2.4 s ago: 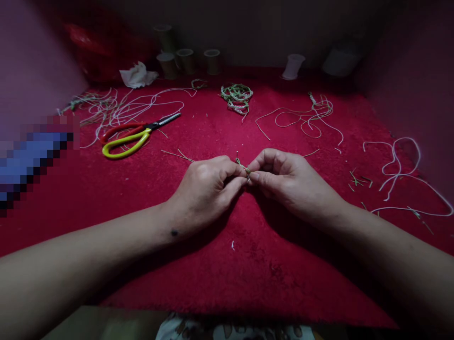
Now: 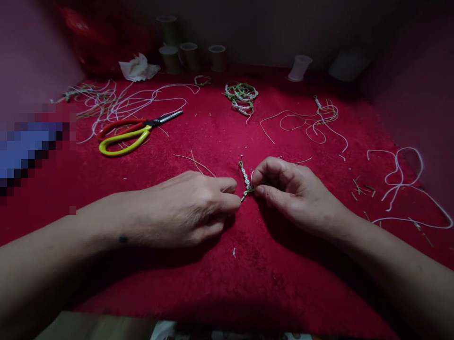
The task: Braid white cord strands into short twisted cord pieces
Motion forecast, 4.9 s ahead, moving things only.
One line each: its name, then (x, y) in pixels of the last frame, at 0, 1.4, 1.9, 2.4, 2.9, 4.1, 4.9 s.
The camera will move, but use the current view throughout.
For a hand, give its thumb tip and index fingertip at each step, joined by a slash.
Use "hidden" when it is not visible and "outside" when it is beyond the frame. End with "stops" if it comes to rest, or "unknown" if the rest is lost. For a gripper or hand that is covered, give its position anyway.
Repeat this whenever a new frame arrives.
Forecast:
left hand: (222, 219)/(217, 227) (228, 192)/(233, 191) (226, 190)/(223, 196) (228, 191)/(225, 195) (221, 193)/(224, 195) (225, 189)/(226, 193) (228, 187)/(226, 194)
right hand: (261, 190)/(255, 187) (257, 199)/(243, 196) (269, 167)/(259, 165) (257, 168)/(249, 169) (254, 173)/(251, 177) (262, 176)/(266, 183) (276, 186)/(275, 191)

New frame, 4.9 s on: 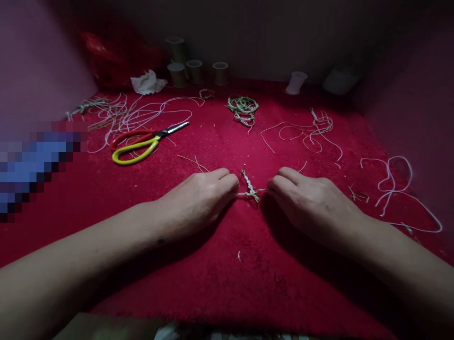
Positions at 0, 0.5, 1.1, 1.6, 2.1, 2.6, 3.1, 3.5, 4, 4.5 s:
left hand: (233, 194)/(231, 200) (231, 199)/(224, 205) (230, 214)/(223, 217) (235, 223)/(227, 227) (240, 230)/(230, 233) (237, 196)/(239, 195) (237, 194)/(236, 196) (244, 189)/(244, 194) (255, 186)/(253, 199) (253, 187)/(249, 196)
right hand: (277, 192)/(277, 197) (289, 203)/(290, 210) (297, 223)/(299, 230) (302, 236)/(300, 239) (306, 211)/(307, 217) (260, 189)/(256, 192) (265, 188)/(262, 191) (267, 188)/(265, 191) (256, 188)/(258, 196) (257, 187)/(260, 198)

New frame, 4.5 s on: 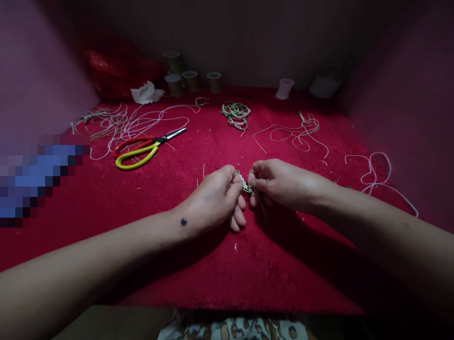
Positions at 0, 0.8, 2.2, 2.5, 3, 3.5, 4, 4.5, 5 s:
left hand: (246, 185)/(243, 193) (246, 187)/(245, 195) (249, 194)/(244, 201) (249, 192)/(243, 201) (246, 191)/(241, 201) (244, 192)/(241, 202) (237, 194)/(238, 201) (241, 195)/(236, 203) (226, 179)/(225, 186)
right hand: (250, 184)/(253, 195) (249, 182)/(250, 183) (260, 184)/(258, 182) (257, 191)/(251, 190) (255, 194)/(248, 193) (262, 198)/(260, 191) (258, 196)/(251, 190) (250, 196)/(253, 201) (252, 195)/(252, 201)

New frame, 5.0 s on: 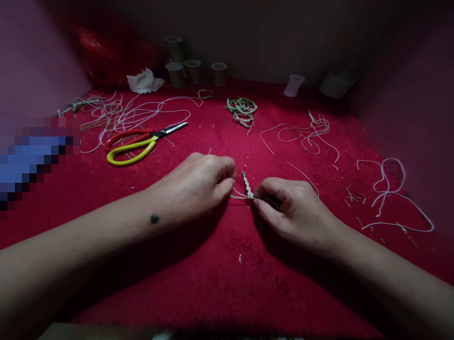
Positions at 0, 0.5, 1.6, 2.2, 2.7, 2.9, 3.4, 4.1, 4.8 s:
left hand: (231, 182)/(230, 189) (241, 198)/(241, 198) (248, 193)/(245, 201) (244, 200)/(245, 199) (248, 197)/(246, 207) (246, 194)/(243, 205) (251, 192)/(249, 197) (249, 194)/(247, 207) (253, 196)/(248, 208)
right hand: (259, 201)/(259, 207) (257, 198)/(262, 207) (269, 198)/(271, 205) (264, 199)/(262, 193) (255, 203)/(251, 206) (249, 196)/(253, 207) (251, 197)/(253, 208) (253, 197)/(257, 213) (253, 201)/(258, 214)

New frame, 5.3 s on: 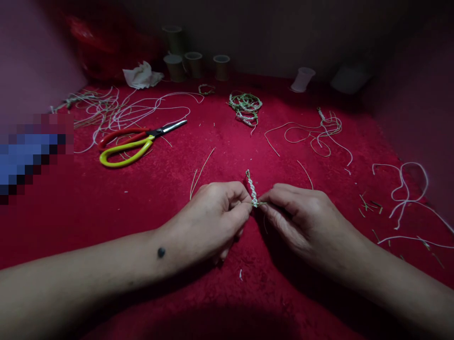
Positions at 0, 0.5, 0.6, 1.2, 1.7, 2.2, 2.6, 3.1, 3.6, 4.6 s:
right hand: (263, 207)/(261, 220) (263, 204)/(260, 215) (263, 205)/(260, 218) (275, 213)/(263, 221) (268, 210)/(260, 214) (259, 206)/(263, 219) (261, 206)/(271, 227) (258, 205)/(272, 224) (261, 206)/(263, 223) (259, 209)/(257, 219)

